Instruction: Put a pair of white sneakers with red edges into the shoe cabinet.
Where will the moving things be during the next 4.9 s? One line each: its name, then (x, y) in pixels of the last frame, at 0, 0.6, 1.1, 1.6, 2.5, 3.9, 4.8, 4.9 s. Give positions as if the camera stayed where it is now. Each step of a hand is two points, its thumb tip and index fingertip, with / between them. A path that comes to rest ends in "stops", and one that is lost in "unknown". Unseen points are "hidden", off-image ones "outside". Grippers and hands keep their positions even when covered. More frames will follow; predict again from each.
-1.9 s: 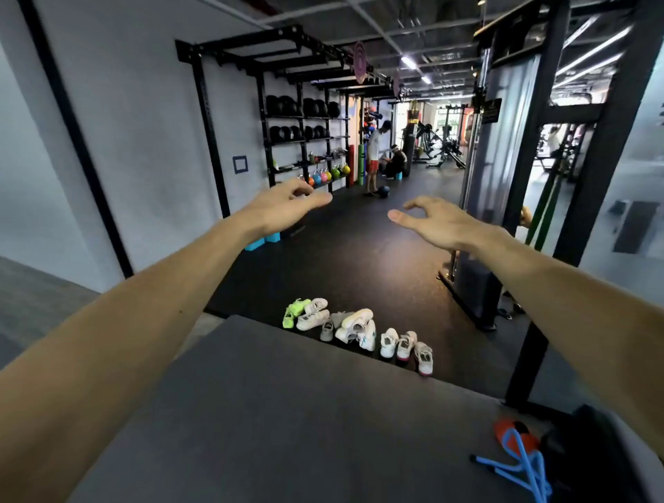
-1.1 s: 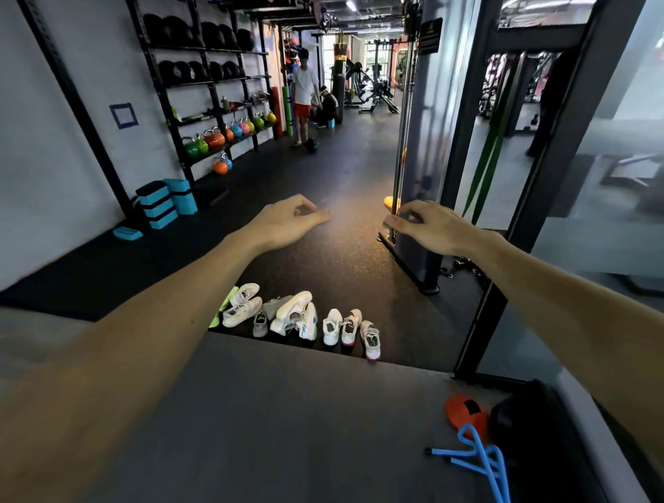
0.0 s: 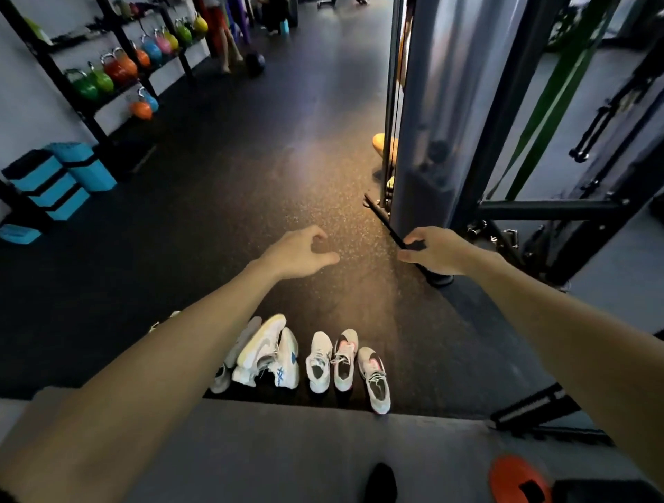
white sneaker with red edges: (344, 360) (344, 360) (345, 352) (347, 348) (362, 109) hidden hidden hidden
white sneaker with red edges: (375, 380) (375, 380) (373, 375) (375, 361) (426, 130) hidden hidden hidden
left hand: (342, 252)/(330, 235) (355, 300)/(349, 293) (350, 377)/(344, 370) (347, 368)/(347, 366) (368, 156)/(368, 148) unknown
right hand: (396, 250)/(402, 239) (376, 296)/(381, 289) (377, 386)/(379, 366) (385, 357)/(384, 358) (448, 127)/(446, 132) unknown

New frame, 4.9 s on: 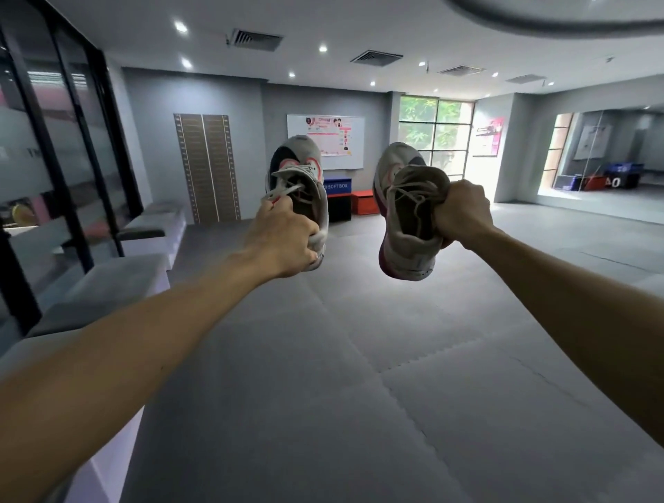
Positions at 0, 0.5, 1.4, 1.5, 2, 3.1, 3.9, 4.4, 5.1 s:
white sneaker with red edges: (299, 196) (300, 178) (131, 185) (109, 192) (73, 231) (134, 468) outside outside outside
white sneaker with red edges: (409, 211) (362, 184) (178, 185) (153, 191) (93, 228) (123, 454) outside outside outside
left hand: (322, 246)/(311, 245) (312, 208)/(306, 210) (149, 211)/(146, 211) (127, 221)/(126, 220) (94, 258)/(95, 259) (151, 475)/(157, 474) outside outside outside
right hand: (448, 208)/(438, 210) (381, 179)/(377, 181) (192, 179)/(191, 185) (163, 185)/(165, 192) (99, 218)/(101, 225) (129, 437)/(132, 441) (120, 482)/(121, 488) outside outside

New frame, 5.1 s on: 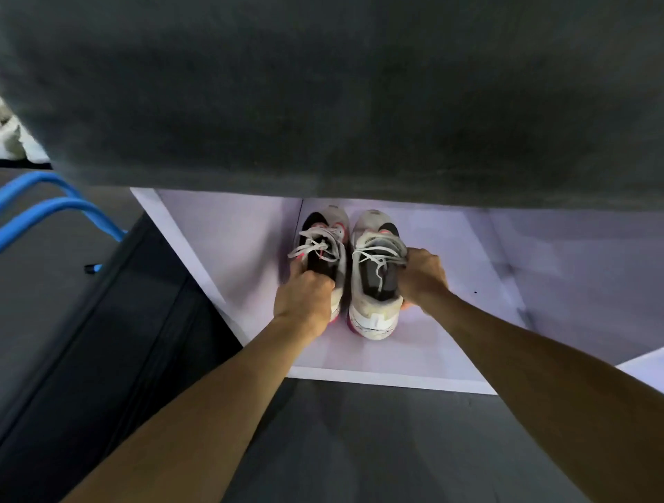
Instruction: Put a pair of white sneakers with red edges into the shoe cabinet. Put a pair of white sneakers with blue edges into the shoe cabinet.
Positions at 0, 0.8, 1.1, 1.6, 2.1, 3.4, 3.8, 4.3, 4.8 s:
white sneaker with red edges: (323, 257) (328, 279) (328, 279) (328, 279) (328, 279) hidden hidden hidden hidden
left hand: (321, 296)/(323, 291) (373, 271)/(349, 228) (413, 330)/(379, 250) unknown
right hand: (403, 264)/(395, 267) (401, 250)/(403, 225) (429, 298)/(430, 245) unknown

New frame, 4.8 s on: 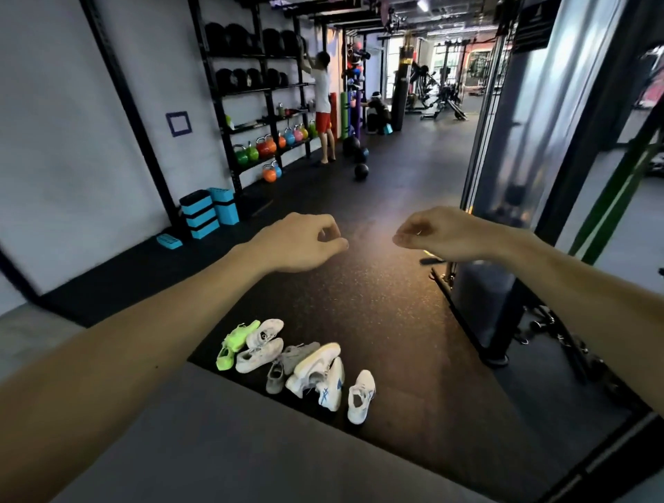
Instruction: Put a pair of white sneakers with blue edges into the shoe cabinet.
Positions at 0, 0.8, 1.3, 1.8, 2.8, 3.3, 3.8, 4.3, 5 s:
white sneaker with blue edges: (331, 385) (331, 385) (331, 385) (331, 385) (341, 380) (345, 377) (349, 352) (344, 267) (329, 169)
white sneaker with blue edges: (361, 396) (361, 396) (361, 396) (361, 396) (363, 393) (366, 390) (371, 364) (375, 275) (371, 173)
left hand: (351, 241)/(341, 237) (338, 214)/(336, 215) (338, 294)/(337, 293) (336, 370)/(335, 370) (341, 400)/(338, 387) (350, 388)/(349, 378) (343, 369)/(350, 357) (338, 290)/(344, 276) (329, 189)/(329, 178)
right hand: (393, 236)/(391, 238) (355, 214)/(360, 219) (351, 292)/(352, 295) (351, 369)/(352, 373) (353, 403)/(356, 406) (356, 397)/(359, 394) (361, 370)/(363, 365) (361, 287)/(364, 279) (351, 192)/(356, 183)

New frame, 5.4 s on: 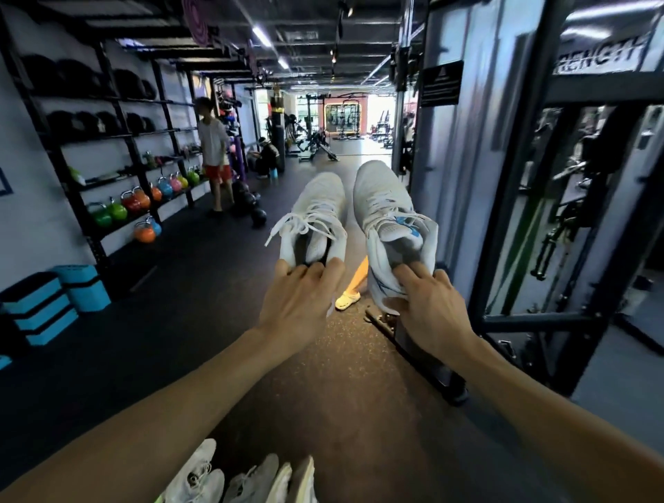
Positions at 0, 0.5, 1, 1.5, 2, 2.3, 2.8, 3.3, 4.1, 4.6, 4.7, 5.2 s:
white sneaker with blue edges: (315, 234) (589, 265) hidden hidden hidden hidden hidden hidden hidden hidden hidden hidden
white sneaker with blue edges: (394, 232) outside hidden hidden hidden hidden hidden hidden hidden hidden hidden hidden
left hand: (331, 294)/(335, 278) (550, 431)/(638, 430) unknown
right hand: (389, 291)/(396, 272) outside unknown

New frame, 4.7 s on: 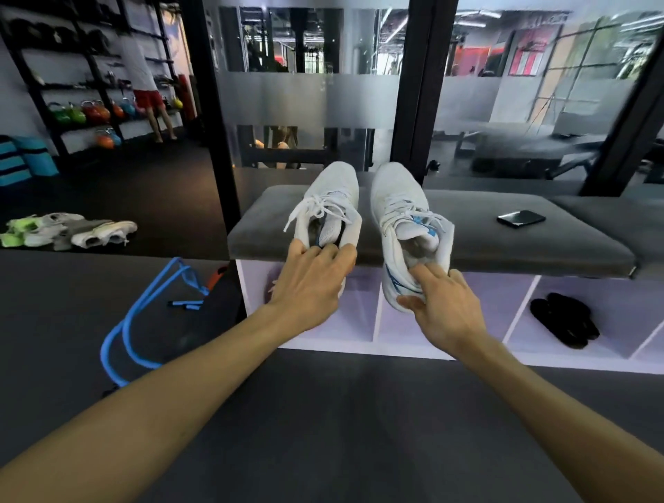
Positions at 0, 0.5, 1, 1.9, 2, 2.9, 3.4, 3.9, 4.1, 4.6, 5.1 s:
white sneaker with blue edges: (328, 219) (320, 302) (315, 328) (330, 300) stops
white sneaker with blue edges: (411, 231) (386, 316) (364, 337) (355, 299) stops
left hand: (329, 277)/(343, 268) (326, 357)/(333, 345) (321, 365)/(326, 360) (333, 318)/(339, 309) (333, 316)/(340, 308) (334, 309)/(339, 300) (347, 302)/(340, 291) (350, 287)/(345, 271) (353, 276)/(346, 258) (371, 211)/(364, 173) (378, 101)/(361, 54)
right hand: (406, 290)/(411, 276) (379, 362)/(383, 346) (359, 374)/(364, 363) (348, 317)/(350, 311) (347, 317)/(349, 310) (352, 311)/(353, 296) (345, 299)/(348, 283) (348, 282)/(348, 267) (352, 271)/(353, 257) (379, 205)/(384, 171) (396, 95)/(402, 48)

